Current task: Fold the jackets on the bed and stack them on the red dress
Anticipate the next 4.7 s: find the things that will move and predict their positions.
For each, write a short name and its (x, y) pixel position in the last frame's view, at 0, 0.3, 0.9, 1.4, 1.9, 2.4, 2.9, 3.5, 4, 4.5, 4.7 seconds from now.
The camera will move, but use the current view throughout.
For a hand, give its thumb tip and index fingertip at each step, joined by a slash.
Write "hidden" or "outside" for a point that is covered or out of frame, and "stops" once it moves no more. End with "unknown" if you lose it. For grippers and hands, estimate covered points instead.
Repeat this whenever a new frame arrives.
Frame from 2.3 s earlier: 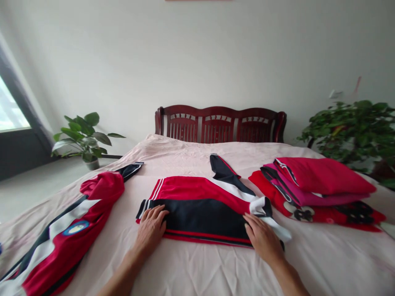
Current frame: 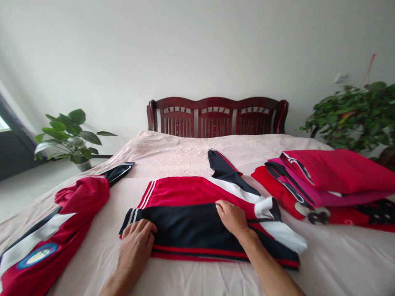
red, navy and white track jacket: (201, 218) (201, 217) (201, 218) (201, 217) (200, 218) (201, 216) (200, 217) (206, 220) (207, 221) (207, 222) (210, 224)
left hand: (150, 231)/(156, 233) (150, 231)/(156, 234) (150, 232)/(155, 234) (150, 232)/(155, 234) (150, 228)/(152, 212) (141, 223)/(145, 211) (165, 181)/(168, 174) (161, 191)/(166, 191) (160, 199)/(164, 201) (199, 203)/(201, 194) (208, 212)/(211, 201)
right hand: (219, 205)/(216, 204) (220, 204)/(217, 204) (221, 203)/(218, 203) (222, 203)/(219, 201) (205, 218)/(201, 205) (225, 202)/(222, 196) (231, 174)/(232, 175) (245, 195)/(246, 191) (252, 195)/(255, 197) unknown

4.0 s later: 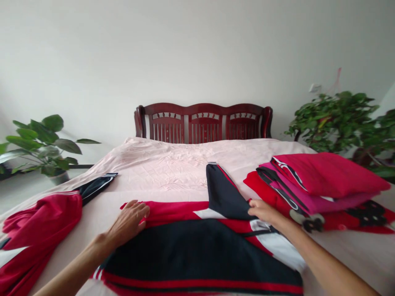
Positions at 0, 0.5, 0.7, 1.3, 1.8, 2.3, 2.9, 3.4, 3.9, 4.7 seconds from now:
red, navy and white track jacket: (199, 240) (199, 241) (203, 242) (195, 245) (196, 245) (193, 246) (193, 246) (197, 247) stops
left hand: (144, 217)/(148, 219) (189, 219)/(191, 207) (199, 228)/(202, 214) (178, 195)/(179, 193) (176, 207)/(171, 208) (145, 207)/(157, 200) (143, 213)/(145, 216) (196, 235)/(201, 215) (138, 205)/(133, 205) (137, 205)/(130, 214)

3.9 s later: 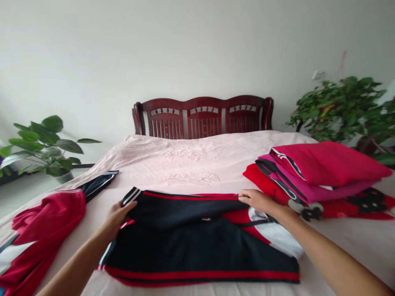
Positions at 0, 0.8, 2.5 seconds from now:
left hand: (138, 200)/(134, 200) (138, 200)/(132, 208) (129, 201)/(128, 193)
right hand: (240, 197)/(240, 201) (206, 215)/(208, 214) (250, 195)/(247, 194)

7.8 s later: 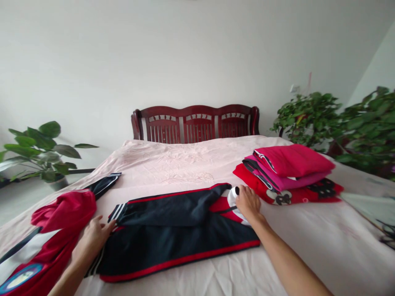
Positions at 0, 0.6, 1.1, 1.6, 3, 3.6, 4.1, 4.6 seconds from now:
left hand: (116, 216)/(106, 216) (144, 224)/(143, 212) (144, 224)/(145, 212) (175, 232)/(178, 214) (194, 210)/(196, 204) (161, 218)/(163, 218) (151, 227)/(152, 212) (121, 229)/(125, 221)
right hand: (239, 194)/(237, 187) (228, 198)/(231, 189) (199, 216)/(199, 204) (213, 212)/(211, 210) (200, 236)/(191, 234) (207, 209)/(205, 212) (191, 221)/(192, 206) (207, 216)/(206, 204)

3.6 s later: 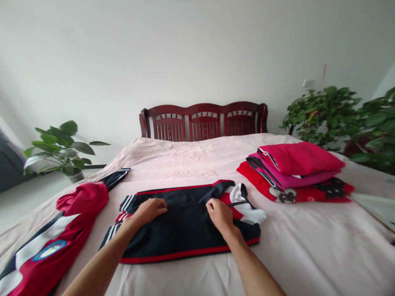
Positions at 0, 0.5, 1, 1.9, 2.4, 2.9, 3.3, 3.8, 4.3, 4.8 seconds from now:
left hand: (166, 209)/(168, 209) (156, 217)/(158, 204) (130, 217)/(133, 211) (111, 230)/(113, 227) (111, 230)/(114, 225) (103, 231)/(106, 222) (107, 231)/(108, 222) stops
right hand: (209, 203)/(207, 206) (193, 213)/(195, 200) (208, 209)/(208, 199) (264, 213)/(262, 206) (262, 216)/(260, 208) stops

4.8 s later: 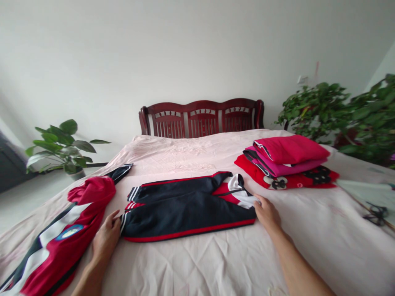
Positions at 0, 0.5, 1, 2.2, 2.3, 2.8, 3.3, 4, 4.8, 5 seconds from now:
red, navy and white track jacket: (189, 207) (189, 207) (189, 207) (188, 208) (188, 208) (188, 207) (187, 206) (189, 203) (212, 201) (214, 201)
left hand: (119, 217)/(118, 211) (119, 216)/(118, 210) (119, 216)/(118, 210) (129, 215)/(125, 216) (129, 215)/(124, 215) (130, 209)/(126, 212) unknown
right hand: (257, 201)/(254, 195) (257, 201)/(254, 195) (257, 201)/(254, 195) (257, 201)/(254, 195) (257, 201)/(254, 195) (257, 201)/(254, 195) (242, 200)/(237, 190) (157, 198)/(159, 189) (204, 173)/(199, 173) (212, 175)/(210, 172)

